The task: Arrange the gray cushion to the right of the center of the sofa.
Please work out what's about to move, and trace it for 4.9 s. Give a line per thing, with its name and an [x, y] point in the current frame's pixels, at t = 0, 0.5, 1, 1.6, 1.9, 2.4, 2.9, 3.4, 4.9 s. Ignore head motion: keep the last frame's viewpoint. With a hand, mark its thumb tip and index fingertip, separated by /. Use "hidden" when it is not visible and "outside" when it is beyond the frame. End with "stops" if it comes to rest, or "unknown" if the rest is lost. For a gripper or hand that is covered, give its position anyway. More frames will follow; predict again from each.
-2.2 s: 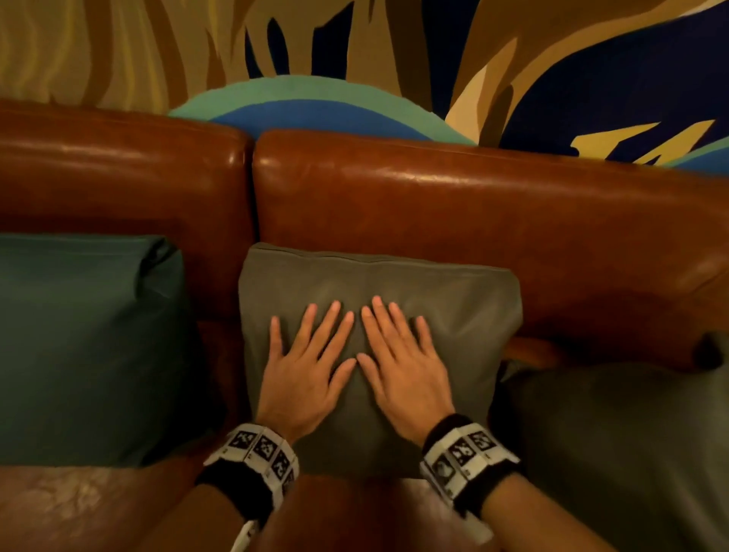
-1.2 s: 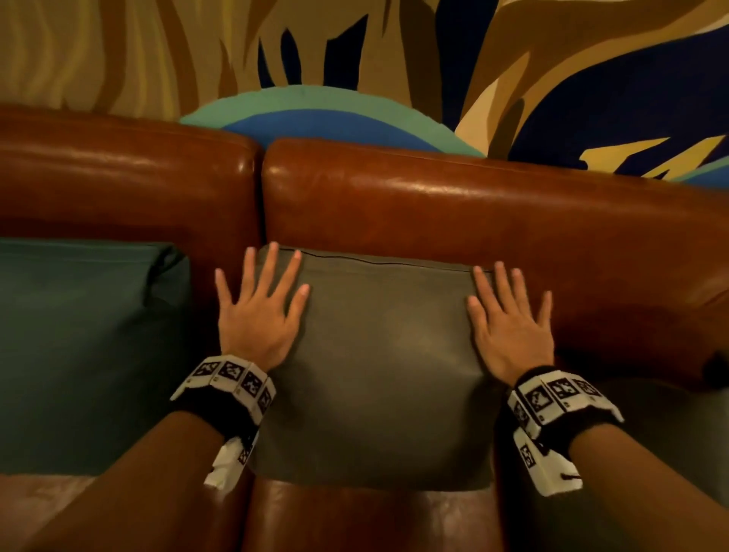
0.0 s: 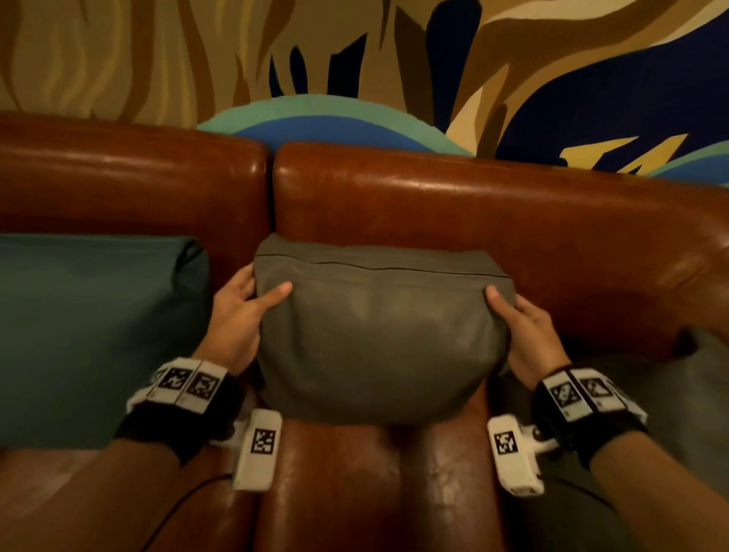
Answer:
left hand: [290, 284]/[277, 259] [293, 255]/[273, 231] [276, 265]/[277, 259] [277, 260]/[267, 231] [285, 243]/[276, 224] [372, 335]/[373, 300] [377, 290]/[379, 257] [329, 264]/[322, 228] [370, 362]/[370, 325]
right hand: [485, 292]/[477, 288] [484, 256]/[477, 251] [516, 260]/[505, 273] [507, 278]/[499, 266] [512, 261]/[503, 259] [395, 318]/[395, 285] [380, 286]/[383, 253] [501, 271]/[517, 241] [381, 343]/[383, 304]

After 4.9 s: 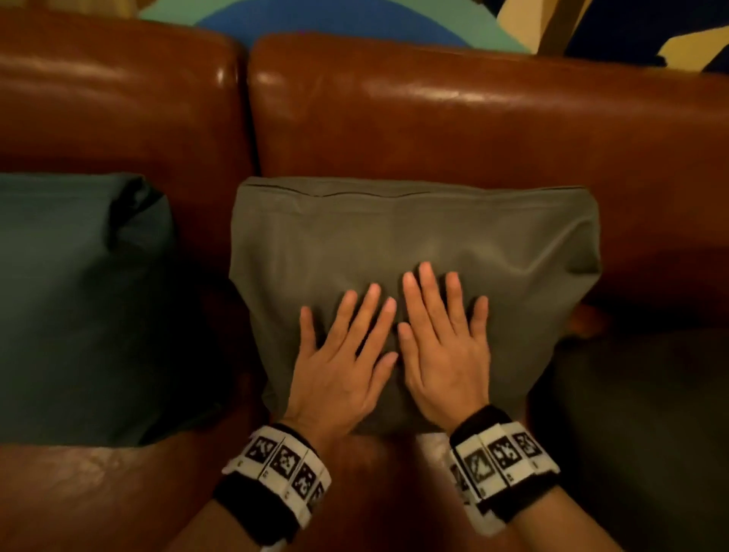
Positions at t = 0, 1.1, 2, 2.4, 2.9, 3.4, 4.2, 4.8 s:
gray cushion: [408, 302] [398, 316] [407, 309] [408, 310] [421, 296] [449, 325] [413, 296] [409, 303]
left hand: [390, 345]/[390, 295] [398, 321]/[398, 257] [377, 247]/[371, 198] [293, 164]/[251, 199] [257, 193]/[284, 191] [267, 186]/[298, 201] [260, 198]/[278, 191] [258, 179]/[259, 183]
right hand: [405, 321]/[409, 267] [418, 312]/[426, 254] [435, 228]/[428, 189] [522, 185]/[562, 205] [590, 211]/[556, 212] [652, 177]/[596, 197] [572, 208]/[572, 212] [580, 192]/[556, 204]

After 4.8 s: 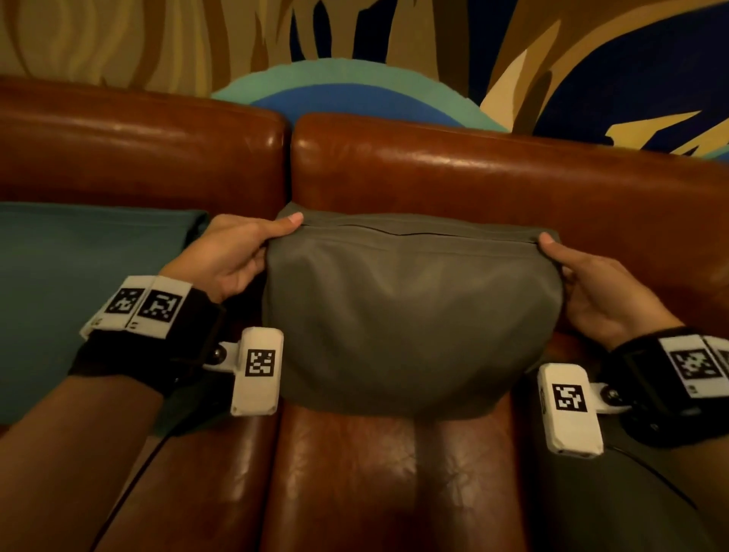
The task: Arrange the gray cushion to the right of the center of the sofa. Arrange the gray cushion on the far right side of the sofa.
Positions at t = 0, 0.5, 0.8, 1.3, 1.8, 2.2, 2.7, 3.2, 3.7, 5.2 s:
gray cushion: [408, 313] [394, 336] [393, 334] [391, 334] [645, 447] stops
gray cushion: [627, 484] [627, 484] [627, 484] [627, 484] [627, 484] [627, 484] outside outside outside outside
left hand: [300, 220]/[299, 222] [294, 246]/[289, 250] [270, 241]/[270, 242] [354, 336]/[360, 290] [305, 328]/[298, 285] [660, 497]/[650, 491] outside outside/[719, 317] outside outside
right hand: [534, 237]/[521, 245] [508, 258]/[500, 264] [516, 254]/[511, 259] [411, 324]/[413, 282] [583, 380]/[578, 356] outside outside outside outside outside

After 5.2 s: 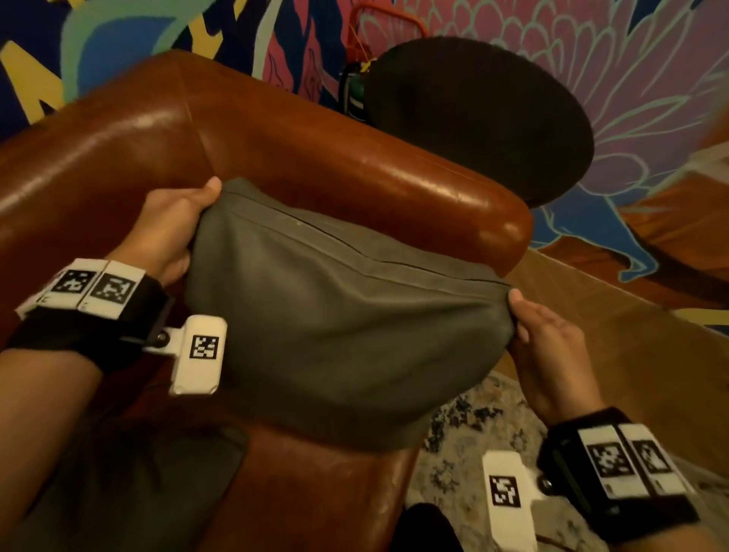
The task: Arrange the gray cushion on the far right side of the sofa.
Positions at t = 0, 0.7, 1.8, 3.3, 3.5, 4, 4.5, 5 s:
gray cushion: [347, 319] [354, 319] [361, 334] [353, 326] [348, 322] [357, 333] [350, 334] [361, 332]
left hand: [225, 183]/[236, 194] [234, 222]/[241, 227] [270, 200]/[260, 225] [347, 297]/[360, 265] [335, 254]/[337, 222] [299, 217]/[283, 237] [289, 207]/[286, 230] [279, 344]/[276, 301]
right hand: [510, 294]/[496, 300] [480, 311]/[463, 308] [475, 299]/[467, 305] [349, 301]/[361, 270] [380, 275]/[392, 242] [462, 299]/[462, 323] [482, 296]/[459, 311] [279, 370]/[269, 333]

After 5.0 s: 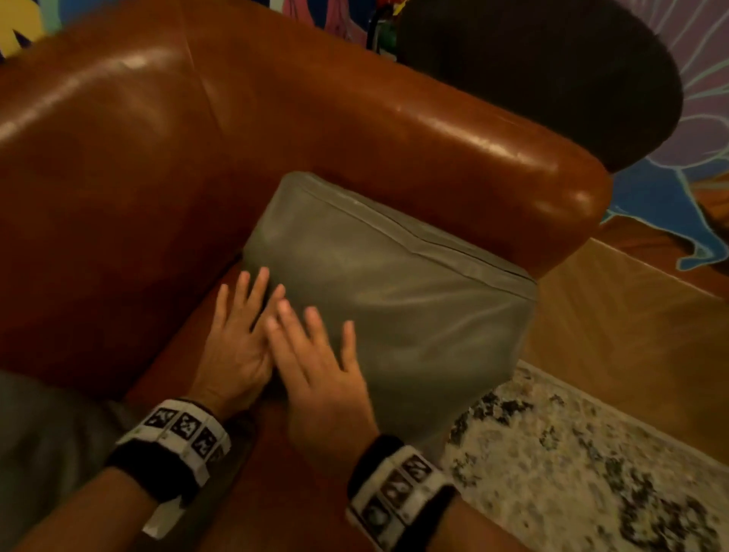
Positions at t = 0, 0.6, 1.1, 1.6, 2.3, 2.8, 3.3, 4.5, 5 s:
gray cushion: [385, 319] [372, 307] [382, 305] [364, 327] [371, 323] [359, 317] [360, 321] [355, 331] [376, 319]
left hand: [289, 330]/[286, 280] [303, 297]/[303, 259] [318, 284]/[334, 247] [306, 278]/[282, 219] [312, 338]/[298, 299] [447, 379]/[427, 337] [427, 473]/[450, 443] [239, 307]/[227, 294] [310, 186]/[285, 192]
right hand: [286, 365]/[276, 318] [433, 335]/[451, 290] [319, 309]/[342, 265] [422, 327]/[460, 290] [451, 388]/[466, 352] [436, 353]/[427, 309] [409, 374]/[390, 335] [296, 249]/[293, 200] [289, 280]/[297, 226]

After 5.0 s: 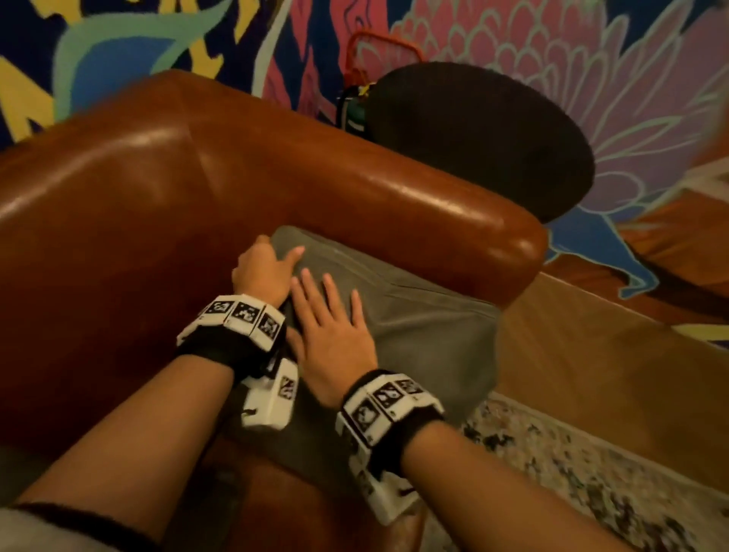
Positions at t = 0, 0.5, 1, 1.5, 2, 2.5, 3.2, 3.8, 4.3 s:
gray cushion: [364, 359] [364, 364] [361, 377] [371, 350] [371, 350] [346, 355] [369, 360] [372, 367] [373, 361]
left hand: [300, 242]/[276, 248] [294, 232]/[287, 247] [272, 252]/[280, 270] [289, 242]/[295, 244] [278, 226]/[274, 239] [261, 236]/[245, 213] [265, 254]/[266, 259] [266, 236]/[263, 242] [252, 257]/[257, 277]
right hand: [286, 327]/[291, 278] [473, 328]/[514, 302] [486, 338]/[472, 340] [496, 316]/[481, 319] [496, 315]/[482, 317] [454, 320]/[456, 312] [477, 338]/[470, 339] [486, 313]/[470, 328] [479, 342]/[466, 346]

